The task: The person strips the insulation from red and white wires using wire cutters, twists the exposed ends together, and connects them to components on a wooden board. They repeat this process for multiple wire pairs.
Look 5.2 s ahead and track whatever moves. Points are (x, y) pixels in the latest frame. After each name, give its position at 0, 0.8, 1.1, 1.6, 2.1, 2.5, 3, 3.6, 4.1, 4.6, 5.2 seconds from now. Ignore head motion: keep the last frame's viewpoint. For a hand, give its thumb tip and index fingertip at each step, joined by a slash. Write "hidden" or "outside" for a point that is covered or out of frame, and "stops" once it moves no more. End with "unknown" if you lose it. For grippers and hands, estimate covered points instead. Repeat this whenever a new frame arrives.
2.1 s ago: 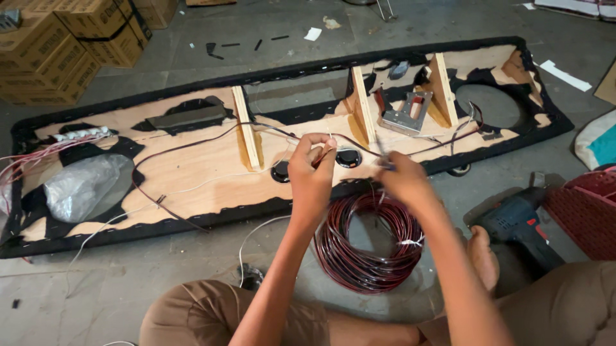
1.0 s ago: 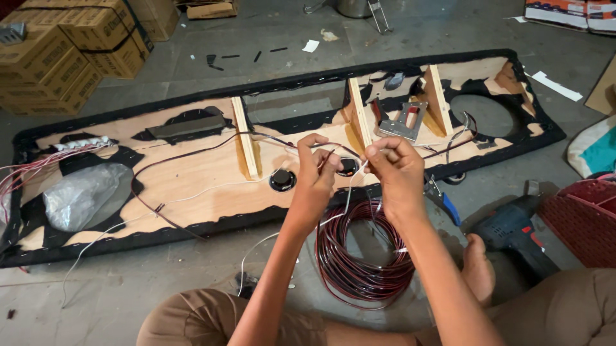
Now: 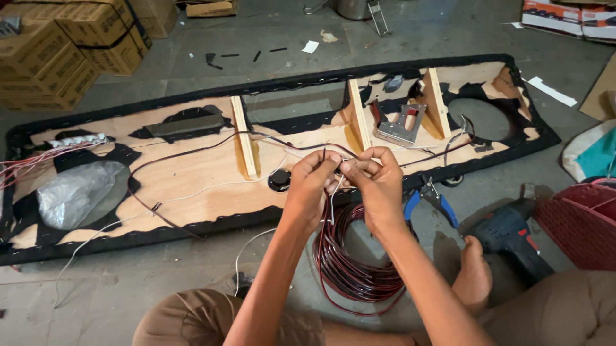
thin white wire: (333, 200) (325, 209) (311, 217) (303, 216) (304, 219) (308, 211) (308, 210) (309, 209) (254, 235) (310, 209) (310, 209)
left hand: (337, 157)/(341, 161) (329, 156)/(336, 160) (326, 162)/(330, 167) (331, 171)/(335, 178) (327, 172)/(325, 172) (325, 168)/(325, 165) (322, 163)/(321, 162) (323, 164)/(322, 160) (333, 169)/(335, 165) (321, 163)/(324, 161) (322, 165)/(324, 161)
right hand: (347, 164)/(362, 156) (340, 168)/(349, 165) (343, 170)/(339, 159) (338, 176)/(335, 164) (341, 176)/(343, 174) (338, 174)/(337, 171) (335, 173)/(340, 164) (343, 170)/(338, 164) (347, 167)/(344, 177) (337, 172)/(342, 166) (338, 177)/(343, 166)

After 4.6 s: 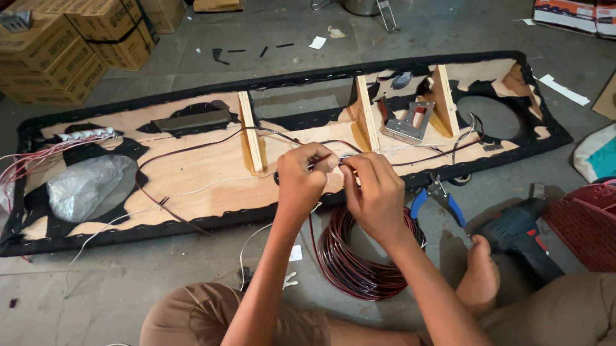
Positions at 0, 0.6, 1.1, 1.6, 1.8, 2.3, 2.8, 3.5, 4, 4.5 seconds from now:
thin white wire: (317, 206) (317, 205) (257, 232) (259, 230) (257, 231) (321, 208) (320, 211) (324, 208) stops
left hand: (328, 160)/(331, 158) (329, 161)/(331, 158) (331, 161)/(332, 157) (340, 165)/(342, 160) (338, 160)/(340, 156) (339, 161)/(340, 164) (344, 166)/(343, 164) (341, 164)/(341, 162) (337, 162)/(337, 162) (343, 168)/(339, 167)
right hand: (345, 169)/(350, 163) (346, 174)/(351, 163) (351, 165)/(350, 167) (351, 169)/(352, 168) (348, 174)/(350, 167) (349, 164)/(356, 162) (357, 164)/(353, 166) (357, 168)/(359, 170) (355, 170)/(355, 156) (357, 165)/(357, 176)

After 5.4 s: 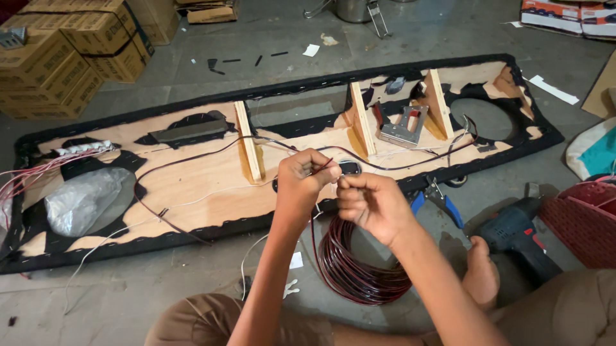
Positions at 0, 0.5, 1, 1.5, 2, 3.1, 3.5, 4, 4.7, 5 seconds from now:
coil of red and black wire: (366, 254) (372, 253) (373, 254) (378, 252) (379, 251) (380, 254) (377, 254) stops
thin white wire: (319, 210) (321, 211) (322, 211) (327, 213) (328, 212) (338, 207) (331, 214) (327, 220) (326, 222) (327, 217)
left hand: (336, 171)/(334, 170) (331, 167)/(330, 167) (339, 170)/(334, 171) (343, 172)/(341, 170) (349, 170)/(347, 169) (350, 164)/(352, 165) (336, 170)/(338, 164) (334, 184)/(337, 179) (321, 191)/(327, 190) (328, 184)/(333, 183)
right hand: (347, 176)/(342, 181) (345, 177)/(349, 166) (348, 178)/(347, 174) (353, 184)/(360, 176) (359, 176)/(358, 179) (354, 173)/(352, 168) (351, 176)/(350, 170) (359, 187)/(346, 175) (344, 189)/(346, 178) (345, 185)/(358, 170)

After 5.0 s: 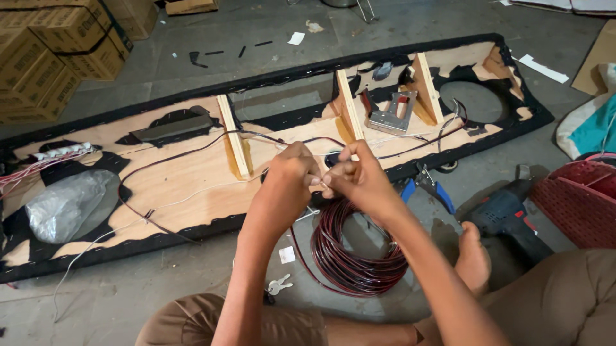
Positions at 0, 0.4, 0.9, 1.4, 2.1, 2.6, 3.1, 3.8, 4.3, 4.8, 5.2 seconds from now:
thin white wire: (311, 211) (312, 210) (306, 209) (236, 253) (239, 249) (233, 255) (231, 255) (235, 250) stops
left hand: (309, 178)/(314, 177) (323, 170)/(320, 165) (311, 166)/(313, 163) (318, 173)/(324, 160) (322, 172)/(324, 161) (304, 171)/(311, 157) (298, 168)/(302, 157) (308, 169)/(311, 154) (320, 174)/(320, 163) (310, 166)/(312, 160) (307, 168)/(312, 161)
right hand: (329, 178)/(342, 161) (338, 167)/(341, 158) (329, 171)/(329, 163) (335, 170)/(335, 171) (336, 169)/(335, 176) (329, 168)/(331, 164) (328, 168)/(336, 155) (331, 168)/(330, 160) (330, 170)/(331, 173) (333, 169)/(335, 168) (337, 176)/(337, 163)

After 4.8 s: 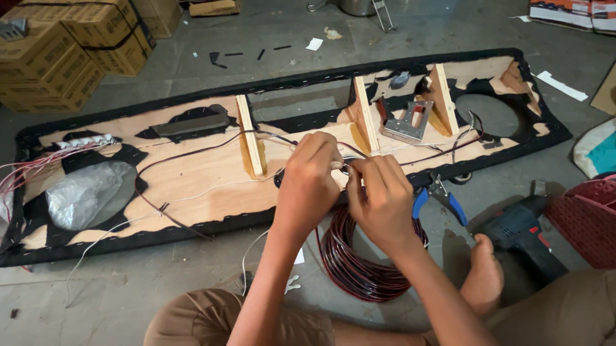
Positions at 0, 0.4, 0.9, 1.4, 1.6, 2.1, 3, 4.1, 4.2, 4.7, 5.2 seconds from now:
thin white wire: (254, 242) (258, 244) (254, 245) (329, 209) (255, 242) (254, 245) (328, 216) (252, 245) (252, 245) (256, 243) (337, 201)
left hand: (333, 166)/(335, 160) (330, 167)/(336, 161) (338, 170)/(342, 166) (334, 164)/(335, 162) (333, 168)/(339, 163) (326, 163)/(331, 160) (331, 167)/(335, 164) (338, 167)/(335, 161) (344, 169)/(338, 164) (337, 165)/(338, 161) (348, 153)/(354, 156)
right hand: (354, 171)/(357, 169) (358, 178)/(358, 164) (356, 166)/(353, 175) (353, 170)/(359, 166) (350, 172)/(354, 171) (351, 168)/(357, 163) (355, 163)/(355, 163) (356, 159)/(348, 165) (356, 161)/(349, 166) (358, 159)/(349, 162) (364, 157)/(362, 163)

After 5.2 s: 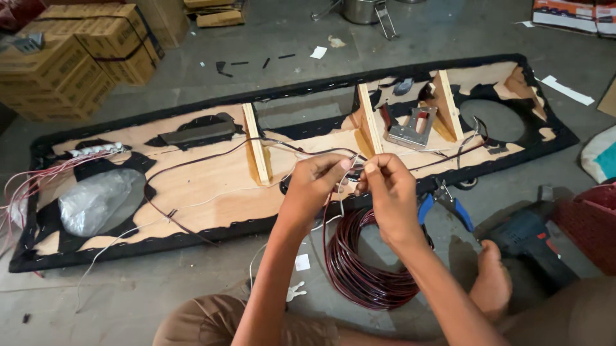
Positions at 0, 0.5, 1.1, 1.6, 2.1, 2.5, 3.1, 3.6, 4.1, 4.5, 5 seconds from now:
coil of red and black wire: (375, 258) (375, 257) (370, 262) (367, 263) (357, 266) (358, 264) (451, 285) (389, 259) (395, 261) (393, 257) (392, 255)
thin white wire: (341, 207) (327, 210) (333, 214) (321, 230) (372, 237) (385, 228) (287, 179) (244, 191) (231, 193) (227, 202) (221, 208)
left hand: (351, 160)/(358, 163) (346, 169)/(350, 172) (338, 160)/(346, 164) (156, 152)/(157, 150) (0, 193)/(9, 189) (18, 190)/outside (66, 185)/(60, 183) (60, 227)/(71, 209) (104, 202)/(125, 198) (89, 213)/(93, 212) (278, 190)/(286, 173)
right hand: (367, 164)/(365, 169) (370, 160)/(365, 160) (364, 167)/(342, 177) (322, 219)/(320, 238) (390, 239)/(391, 258) (486, 247)/(475, 258) (395, 169)/(388, 173) (323, 187)/(317, 186) (302, 183)/(297, 186) (305, 188)/(306, 187) (301, 187)/(301, 182)

